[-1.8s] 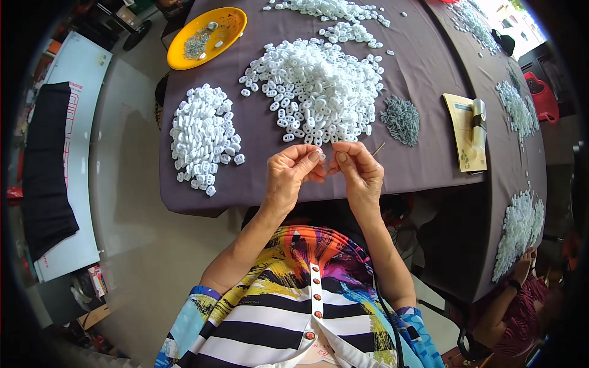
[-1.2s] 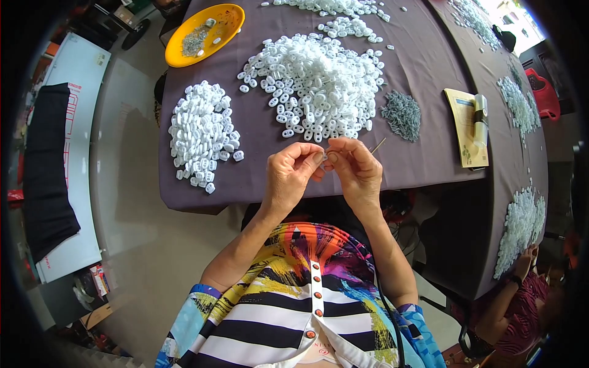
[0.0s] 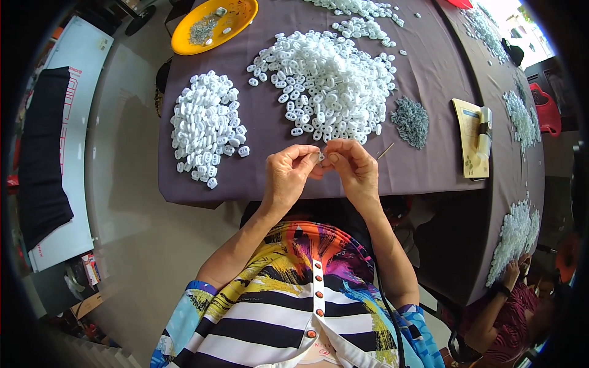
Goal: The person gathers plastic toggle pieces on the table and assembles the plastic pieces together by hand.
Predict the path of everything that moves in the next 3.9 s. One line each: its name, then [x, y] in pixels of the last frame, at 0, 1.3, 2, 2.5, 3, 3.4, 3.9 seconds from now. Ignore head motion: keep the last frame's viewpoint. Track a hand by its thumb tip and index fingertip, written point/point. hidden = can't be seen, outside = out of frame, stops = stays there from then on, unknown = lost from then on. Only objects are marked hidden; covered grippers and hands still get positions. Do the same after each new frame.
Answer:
white oval toggle housing: hidden [316, 136] [332, 138] [327, 143] [325, 145] [325, 146] [320, 149]
small white toggle plunger: [320, 156] [295, 150] [317, 153] stops
small metal spring: [324, 155] [298, 145] [322, 148] [319, 151] [321, 150] hidden hidden
left hand: [318, 152]/[321, 151] [290, 147]/[294, 147] [310, 147]/[314, 148] stops
right hand: [331, 156]/[329, 143] [316, 139]/[316, 132] [338, 143]/[335, 130] [333, 148]/[332, 136] [331, 150]/[329, 138] [329, 150]/[327, 139] [323, 153]/[322, 142]

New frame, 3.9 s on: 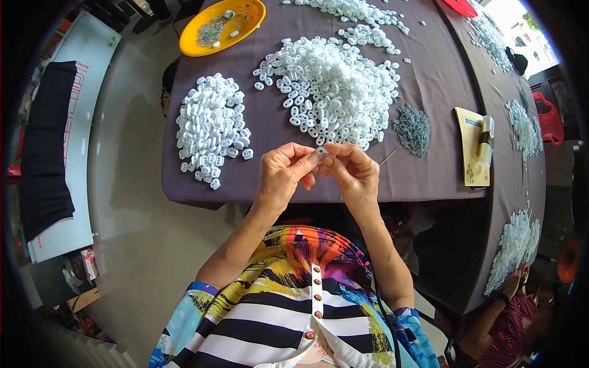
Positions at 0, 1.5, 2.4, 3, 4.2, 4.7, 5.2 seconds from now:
white oval toggle housing: [322, 154] [329, 161] [333, 168] [335, 164] hidden hidden hidden
small white toggle plunger: [318, 157] [326, 161] [330, 167] [331, 164] hidden hidden hidden
left hand: [316, 154]/[317, 155] [321, 154]/[326, 162] [328, 160]/[333, 172] [326, 157]/[333, 171] [237, 148]/[241, 155] [236, 148]/[235, 156] [258, 139]/[253, 144]
right hand: [326, 158]/[325, 148] [324, 174]/[326, 151] [329, 176]/[331, 157] [330, 172]/[331, 156] [398, 145]/[395, 141] [398, 127]/[400, 126] [401, 127]/[402, 127]

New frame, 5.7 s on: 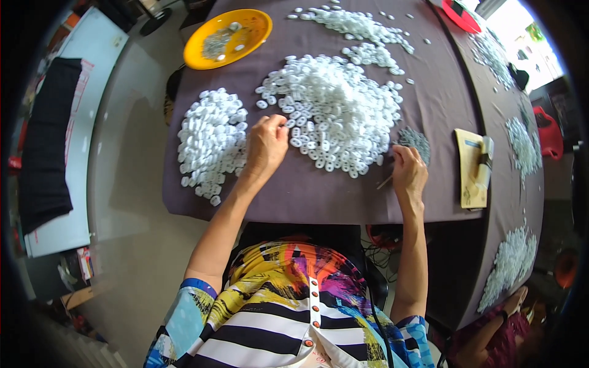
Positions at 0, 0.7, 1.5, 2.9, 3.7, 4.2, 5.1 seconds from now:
white oval toggle housing: hidden [287, 125] [319, 177] [330, 183] [325, 174] stops
left hand: [284, 127]/[281, 122] [288, 129]/[284, 125] [320, 180]/[320, 175] [327, 184]/[328, 177] [305, 147]/[302, 146] [285, 114]/[284, 112] [300, 104]/[299, 98]
right hand: [398, 152]/[397, 147] [402, 153]/[399, 149] [396, 156]/[395, 151] [344, 187]/[345, 176] [368, 183]/[366, 180] stops

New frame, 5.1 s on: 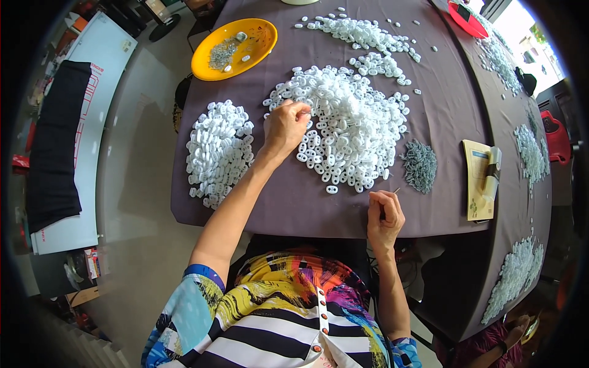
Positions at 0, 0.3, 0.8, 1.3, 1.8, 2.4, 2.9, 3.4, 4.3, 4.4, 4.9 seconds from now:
white oval toggle housing: [331, 189] [331, 189] [331, 189] [331, 189] [331, 189] [331, 189] [331, 189] [329, 189] [340, 198] [343, 199] [349, 194]
small white toggle plunger: hidden hidden [335, 199] [337, 213] [334, 215] [329, 215] [319, 201] [317, 200] [333, 193] [335, 195] [337, 201]
small metal spring: hidden hidden [349, 202] [341, 212] [337, 214] [332, 214] [323, 197] [320, 197] [336, 190] [338, 191] [340, 197]
left hand: [308, 116]/[307, 110] [314, 117]/[312, 111] [333, 198]/[335, 199] [336, 210]/[338, 212] [333, 211]/[334, 213] [330, 212]/[329, 213] [318, 198]/[319, 198] [316, 198]/[316, 197] [330, 191]/[331, 190] [330, 193]/[331, 191] [335, 200]/[335, 197]
right hand: [376, 199]/[374, 195] [376, 198]/[374, 195] [354, 205]/[354, 195] [344, 212]/[345, 201] [341, 214]/[342, 205] [337, 213]/[337, 204] [339, 195]/[337, 189] [335, 191]/[335, 185] [342, 201]/[342, 191] [346, 200]/[345, 191] [352, 200]/[355, 187]

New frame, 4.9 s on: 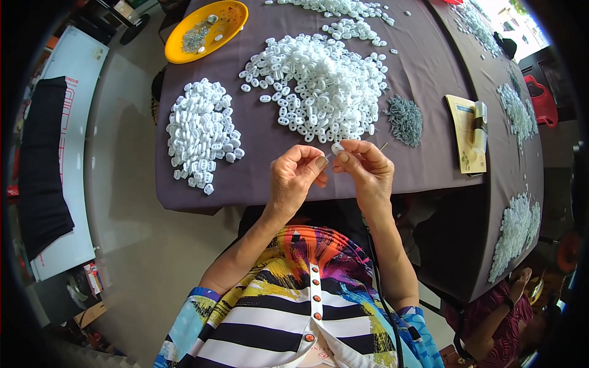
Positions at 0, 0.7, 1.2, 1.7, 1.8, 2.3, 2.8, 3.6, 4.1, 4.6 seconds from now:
white oval toggle housing: [337, 148] [329, 154] [329, 156] [325, 151] [325, 152] [327, 154] [323, 161] stops
left hand: [324, 157]/[323, 155] [325, 158]/[325, 159] [324, 156]/[326, 157] [320, 153]/[321, 155] [319, 153]/[320, 155] [322, 148]/[326, 157] [319, 150]/[321, 160] [318, 154]/[321, 166] [314, 156]/[317, 168] [314, 156]/[316, 168]
right hand: [341, 155]/[342, 142] [334, 160]/[333, 148] [336, 157]/[332, 146] [330, 158]/[326, 146] [329, 159]/[326, 146] [326, 163]/[324, 147] [319, 172]/[320, 149] [319, 172]/[319, 151] [319, 173]/[315, 154] [320, 168]/[318, 149]

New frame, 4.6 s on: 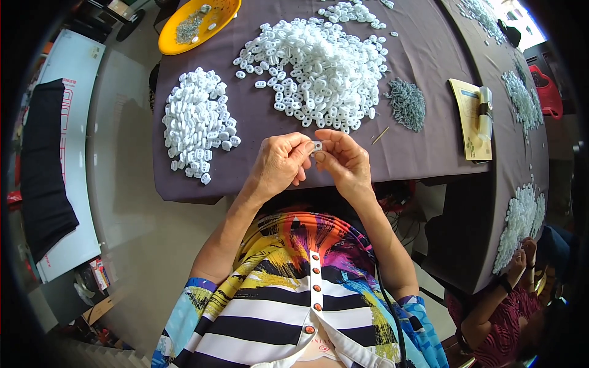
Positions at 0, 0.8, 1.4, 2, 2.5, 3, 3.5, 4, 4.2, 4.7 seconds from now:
white oval toggle housing: [317, 146] [315, 149] [318, 149] [315, 146] [311, 149] [266, 152] hidden hidden hidden hidden
small white toggle plunger: [312, 148] hidden hidden hidden hidden [261, 152] hidden hidden hidden hidden
left hand: [311, 142]/[313, 153] [312, 142]/[314, 153] [311, 142]/[313, 153] [308, 140]/[311, 152] [304, 145]/[309, 155] [260, 147]/[262, 156] [235, 141]/[229, 150] [267, 90]/[267, 89] [279, 69]/[274, 70] [283, 68]/[279, 66]
right hand: [317, 153]/[316, 134] [310, 160]/[311, 139] [311, 159]/[313, 139] [310, 155]/[310, 140] [308, 155]/[308, 142] [342, 148]/[340, 140] [381, 114]/[380, 112] [389, 115]/[390, 113] stops

